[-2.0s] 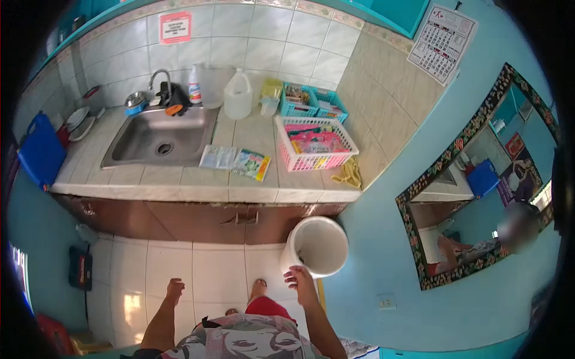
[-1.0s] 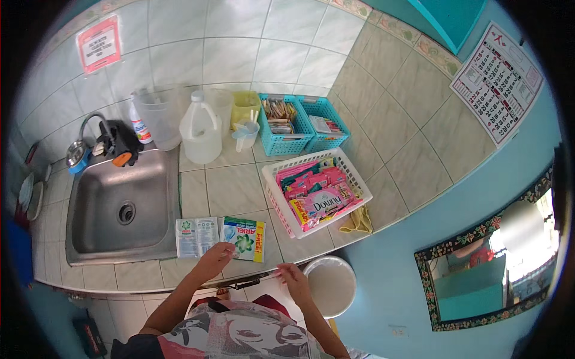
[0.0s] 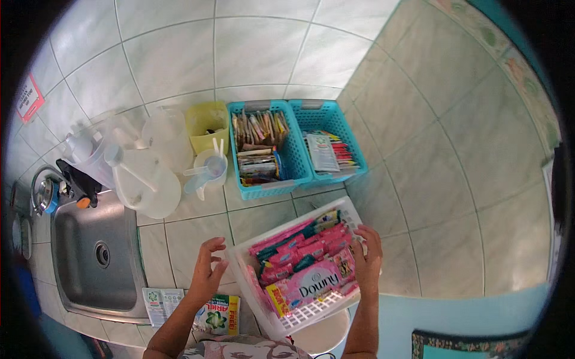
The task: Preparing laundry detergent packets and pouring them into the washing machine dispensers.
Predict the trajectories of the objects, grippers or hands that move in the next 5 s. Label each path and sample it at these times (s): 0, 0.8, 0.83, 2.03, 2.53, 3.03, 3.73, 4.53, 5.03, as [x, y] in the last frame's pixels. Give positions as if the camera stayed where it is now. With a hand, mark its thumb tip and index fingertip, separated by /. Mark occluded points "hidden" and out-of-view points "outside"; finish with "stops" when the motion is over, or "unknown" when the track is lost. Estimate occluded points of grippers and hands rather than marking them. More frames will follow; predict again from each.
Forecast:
white plastic basket of pink Downy sachets: [301, 267] [302, 266] [302, 266] [301, 256] [337, 234] stops
red-handled scissors: hidden [308, 195] [308, 195] [367, 217] [387, 285] [319, 305] [281, 317] outside outside
Ariel detergent packet with yellow FREE band: [217, 314] [217, 314] [217, 314] [217, 314] [217, 314] [217, 314] [243, 316] outside outside
left hand: [226, 263]/[222, 242] [239, 263]/[245, 247] [239, 263]/[245, 247] [257, 300]/[234, 267] [296, 258]/[277, 232] [211, 310]/[210, 297] [223, 344]/[225, 333] outside/[354, 353] outside
right hand: [357, 242]/[358, 232] [316, 166]/[318, 163] [327, 169]/[330, 166] [369, 231]/[374, 226] [380, 298]/[382, 294] [312, 322]/[313, 315] [262, 336]/[269, 327] outside outside

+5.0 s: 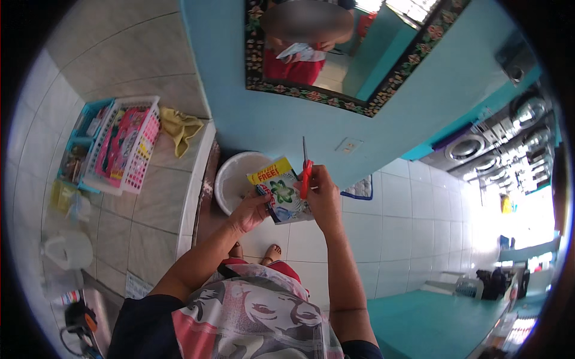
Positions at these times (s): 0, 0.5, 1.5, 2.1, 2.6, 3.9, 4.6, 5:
red-handled scissors: [306, 167] [295, 181] [261, 195] [258, 192] [258, 189] [250, 189] [241, 188] [238, 187]
Ariel detergent packet with yellow FREE band: [281, 191] [267, 185] [234, 157] [234, 160] [238, 162] [246, 174] [247, 183] [246, 186]
left hand: [269, 194]/[272, 183] [258, 192]/[264, 179] [221, 169]/[223, 152] [222, 172]/[222, 154] [225, 174]/[229, 159] [231, 180]/[235, 168] [232, 189]/[238, 177] [230, 191]/[237, 181]
right hand: [304, 184]/[306, 173] [291, 195]/[304, 184] [275, 226]/[296, 214] [274, 224]/[294, 207] [274, 223]/[293, 206] [272, 216]/[286, 206] [260, 216]/[279, 207] [256, 217]/[279, 209]

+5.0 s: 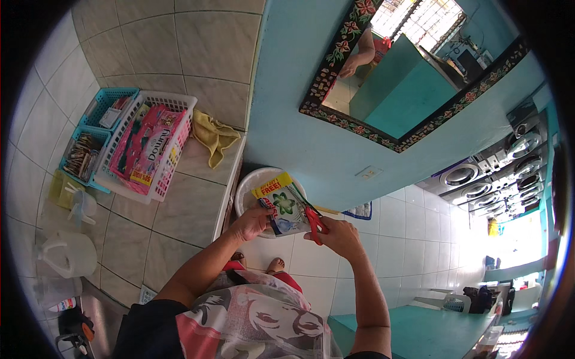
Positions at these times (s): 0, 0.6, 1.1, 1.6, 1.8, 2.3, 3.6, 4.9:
red-handled scissors: [308, 212] [305, 209] [298, 209] [286, 202] [281, 199] [282, 175] [239, 206] hidden
Ariel detergent packet with yellow FREE band: [284, 205] [282, 204] [282, 214] [277, 218] [273, 217] [249, 212] [319, 213] [468, 244]
left hand: [270, 209]/[275, 199] [271, 211]/[275, 199] [271, 221]/[275, 210] [266, 226]/[270, 213] [261, 224]/[266, 212] [241, 219]/[248, 208] [314, 216]/[321, 206] [470, 233]/[470, 242]
right hand: [305, 237]/[322, 230] [302, 234]/[317, 226] [305, 231]/[311, 226] [286, 223]/[300, 221] [283, 219]/[294, 220] [283, 198]/[293, 192] [328, 247]/[330, 237] [464, 254]/[466, 254]

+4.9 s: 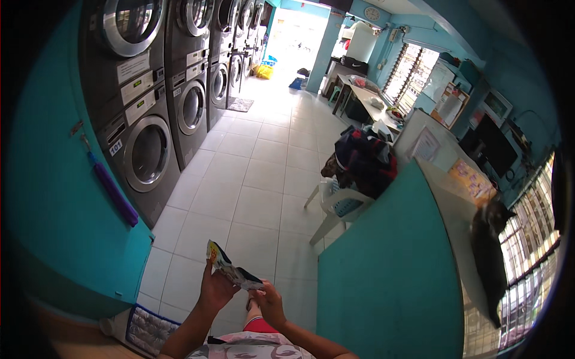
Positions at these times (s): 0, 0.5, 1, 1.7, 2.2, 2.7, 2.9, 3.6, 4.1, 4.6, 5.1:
Ariel detergent packet with yellow FREE band: [233, 269] [240, 169] [258, 117] [263, 89] [266, 81] [267, 70] [267, 66] [273, 55] [266, 47] [254, 47] [251, 49]
left hand: [207, 259]/[228, 262] [224, 165]/[238, 164] [250, 112]/[256, 112] [259, 85]/[266, 87] [265, 79]/[269, 82] [264, 69]/[268, 71] [263, 63]/[268, 67] [268, 37]/[269, 38] [264, 36]/[265, 37] [256, 48]/[252, 50] [253, 49]/[252, 49]
right hand: [252, 291]/[253, 283] [256, 184]/[255, 177] [266, 123]/[266, 118] [267, 90]/[266, 86] [269, 81]/[266, 80] [269, 72]/[268, 70] [269, 68]/[269, 66] [274, 57]/[274, 56] [267, 48]/[267, 47] [257, 47]/[256, 47] [254, 47]/[252, 47]

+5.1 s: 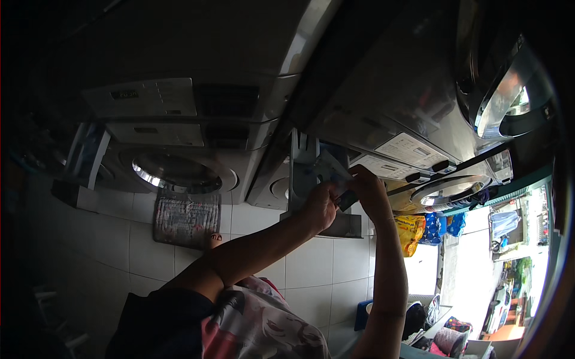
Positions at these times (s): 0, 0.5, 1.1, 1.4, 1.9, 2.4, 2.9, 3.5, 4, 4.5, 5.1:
Ariel detergent packet with yellow FREE band: [329, 177] [329, 176] [326, 183] [324, 179] [320, 177] [319, 179] [317, 181] [312, 178] stops
left hand: [337, 183]/[336, 182] [334, 179]/[339, 175] [326, 173]/[334, 173] [326, 175]/[332, 175] [326, 175]/[332, 174] [328, 179]/[330, 173] [317, 171]/[328, 174] [326, 178]/[336, 179] [327, 177]/[331, 177] [324, 181]/[328, 181] [323, 179]/[324, 180]
right hand: [350, 183]/[350, 175] [346, 180]/[350, 173] [341, 188]/[335, 177] [339, 190]/[336, 175] [333, 184]/[337, 185] [335, 185]/[335, 180] [332, 189]/[331, 186] [329, 187]/[329, 183] [328, 193]/[329, 192] [325, 187]/[326, 193] [320, 192]/[324, 196]

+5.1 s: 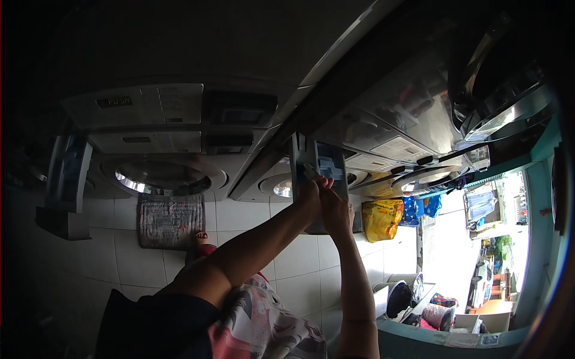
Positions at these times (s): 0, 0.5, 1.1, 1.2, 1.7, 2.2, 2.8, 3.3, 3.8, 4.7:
Ariel detergent packet with yellow FREE band: [310, 173] [311, 174] [310, 175] [310, 176] [309, 175] [311, 176] [311, 171] [312, 172] [314, 173] [318, 184]
right hand: [322, 192]/[324, 195] [325, 198]/[326, 201] [324, 205]/[326, 205] [323, 205]/[326, 205] [329, 195]/[328, 196] [326, 193]/[326, 194] [326, 192]/[326, 190] [323, 198]/[324, 193] [327, 202]/[328, 201] [330, 208]/[333, 211]

